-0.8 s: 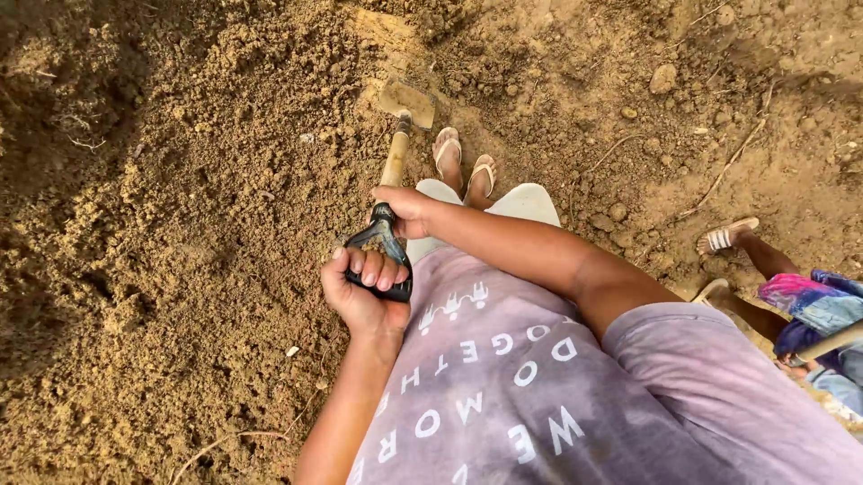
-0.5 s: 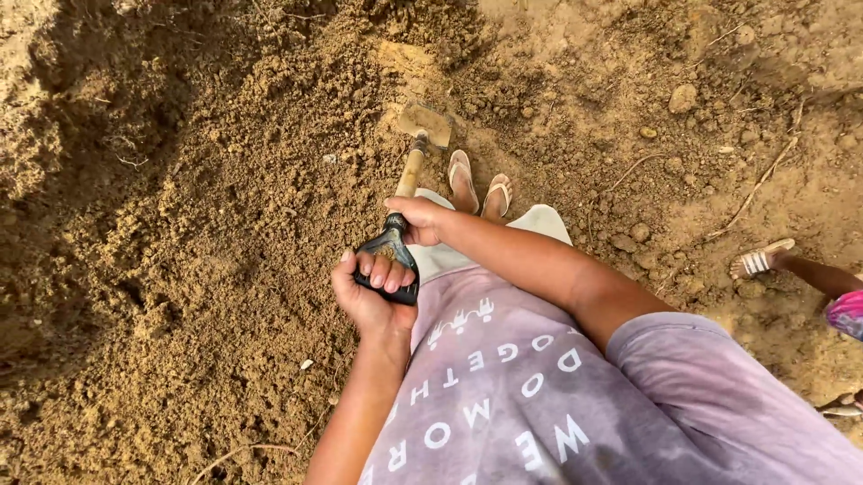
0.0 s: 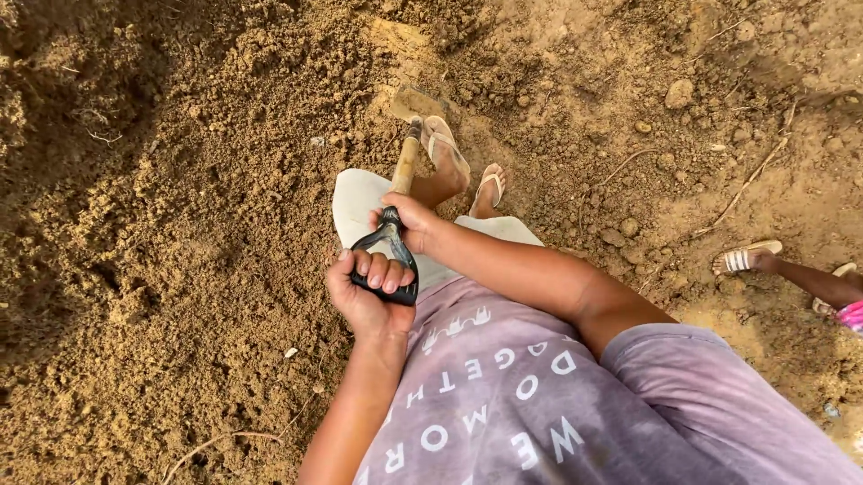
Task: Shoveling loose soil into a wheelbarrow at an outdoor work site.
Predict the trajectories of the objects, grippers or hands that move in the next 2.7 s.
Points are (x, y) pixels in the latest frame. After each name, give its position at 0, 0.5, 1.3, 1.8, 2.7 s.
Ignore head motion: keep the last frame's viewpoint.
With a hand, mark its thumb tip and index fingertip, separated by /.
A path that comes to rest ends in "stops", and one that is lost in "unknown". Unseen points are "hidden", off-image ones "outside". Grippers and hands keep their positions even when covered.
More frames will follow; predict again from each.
wooden shovel with black D-grip: (402, 182) (387, 152) (380, 158) (373, 109) (373, 158)
left hand: (344, 251)/(361, 272) (334, 217)/(348, 238) (322, 239)/(334, 255) (319, 146)/(331, 164) (310, 217)/(327, 232)
right hand: (383, 196)/(380, 205) (377, 185)/(376, 194) (363, 200)/(366, 205) (371, 146)/(373, 157) (359, 188)/(363, 194)

